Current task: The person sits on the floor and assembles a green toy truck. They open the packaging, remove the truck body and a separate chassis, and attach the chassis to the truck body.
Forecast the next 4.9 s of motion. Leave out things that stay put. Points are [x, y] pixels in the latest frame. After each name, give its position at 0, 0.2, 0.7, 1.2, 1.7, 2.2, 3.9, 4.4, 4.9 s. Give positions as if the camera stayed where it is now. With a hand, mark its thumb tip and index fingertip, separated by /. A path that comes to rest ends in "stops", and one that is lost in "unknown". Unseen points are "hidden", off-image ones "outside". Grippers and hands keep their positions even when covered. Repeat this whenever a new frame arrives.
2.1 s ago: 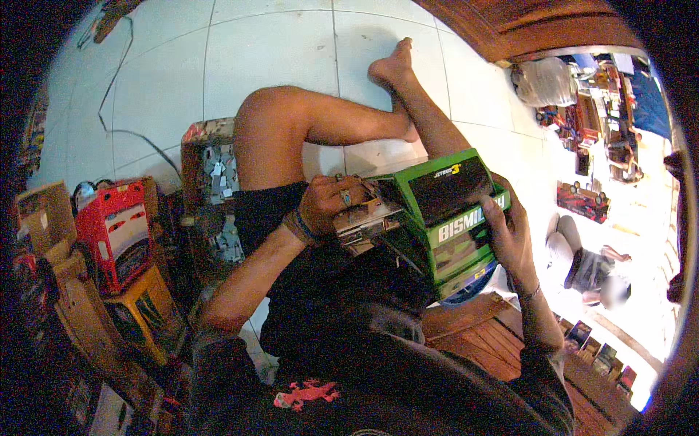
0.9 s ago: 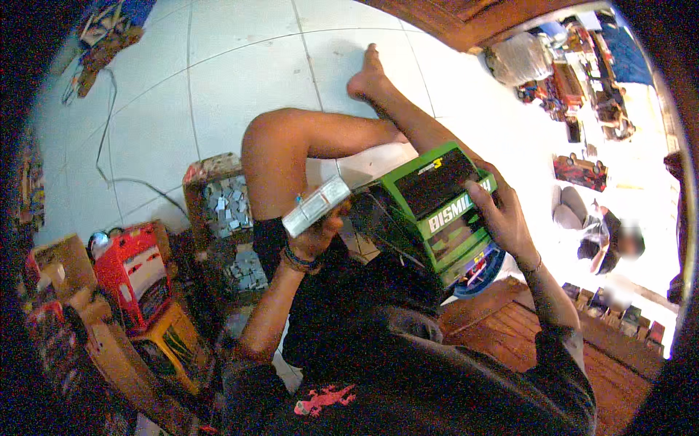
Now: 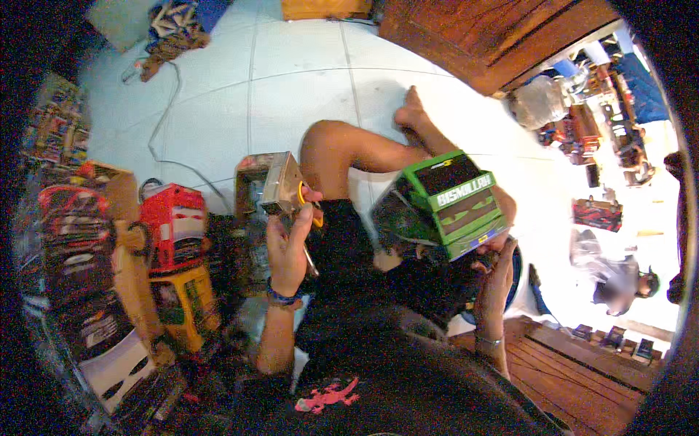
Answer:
green toy bus: [442, 210] [437, 200] [434, 198] [444, 213] [450, 216] [446, 208] [382, 245] [400, 241] [404, 235]
metal staple gun with yellow grip: [288, 191] [260, 195] [264, 248] [247, 184] [254, 218] [249, 225] [258, 242] stops
left hand: [309, 206]/[308, 192] [280, 212]/[267, 200] [282, 262]/[267, 256] [264, 203]/[240, 194] [272, 228]/[247, 217] [254, 234]/[236, 226] [307, 302]/[298, 270] [346, 306]/[326, 252] [283, 237]/[277, 229]
right hand: [513, 240]/[491, 239] [486, 222]/[462, 219] [478, 217]/[461, 213] [492, 228]/[475, 225] [501, 224]/[480, 220] [497, 210]/[475, 208] [372, 339]/[381, 305] [383, 342]/[383, 314] [454, 300]/[451, 301]

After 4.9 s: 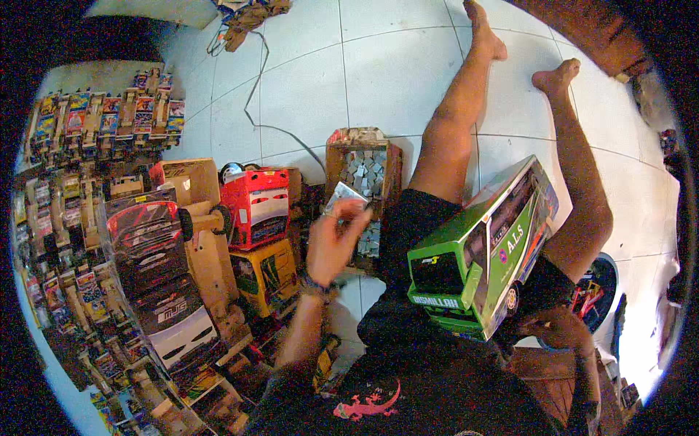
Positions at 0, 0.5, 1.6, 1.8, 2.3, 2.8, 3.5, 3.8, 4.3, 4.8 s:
green toy bus: [483, 251] [483, 251] [483, 251] [483, 251] [483, 251] [483, 251] [496, 240] [495, 230] [487, 227] [485, 230]
small grey square piece: hidden hidden [469, 253] [477, 281] [464, 317] [461, 316] [451, 306] [435, 302] [415, 290] [419, 283]
left hand: [364, 215]/[361, 205] [372, 176]/[365, 173] [454, 248]/[464, 235] [456, 272]/[471, 262] [451, 315]/[460, 300] [449, 329]/[448, 308] [450, 312]/[428, 284] [437, 303]/[417, 270] [417, 292]/[409, 270] [428, 285]/[416, 263]
right hand: [528, 324]/[527, 322] [577, 287]/[577, 277] [524, 269]/[523, 240] [502, 282]/[498, 256] [479, 304]/[476, 296] [478, 308]/[480, 297] [520, 286]/[524, 276] [604, 303]/[604, 300] [545, 294]/[541, 295] [502, 267]/[501, 266]

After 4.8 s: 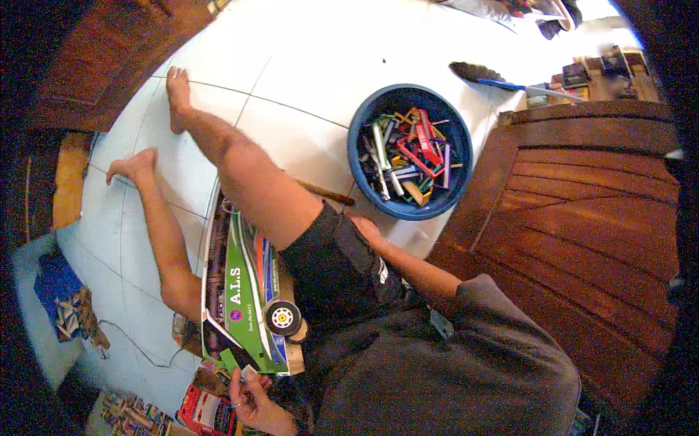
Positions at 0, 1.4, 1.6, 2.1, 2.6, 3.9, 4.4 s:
green toy bus: [247, 286] [198, 324] stops
small grey square piece: [248, 374] [263, 360] stops
hammer with wooden handle: [325, 193] [294, 293] [284, 325] [285, 332] [286, 333] [285, 325] [271, 312]
left hand: [248, 372]/[236, 367] [264, 363]/[242, 361] [264, 363]/[241, 360] [264, 362]/[242, 360] [264, 362]/[241, 360] [267, 360]/[245, 358] [267, 357]/[246, 359]
right hand: [344, 225]/[345, 223] [342, 300]/[310, 283] [338, 324]/[292, 318] [338, 328]/[293, 324] [337, 326]/[294, 324] [336, 315]/[292, 321] [315, 318]/[276, 296]

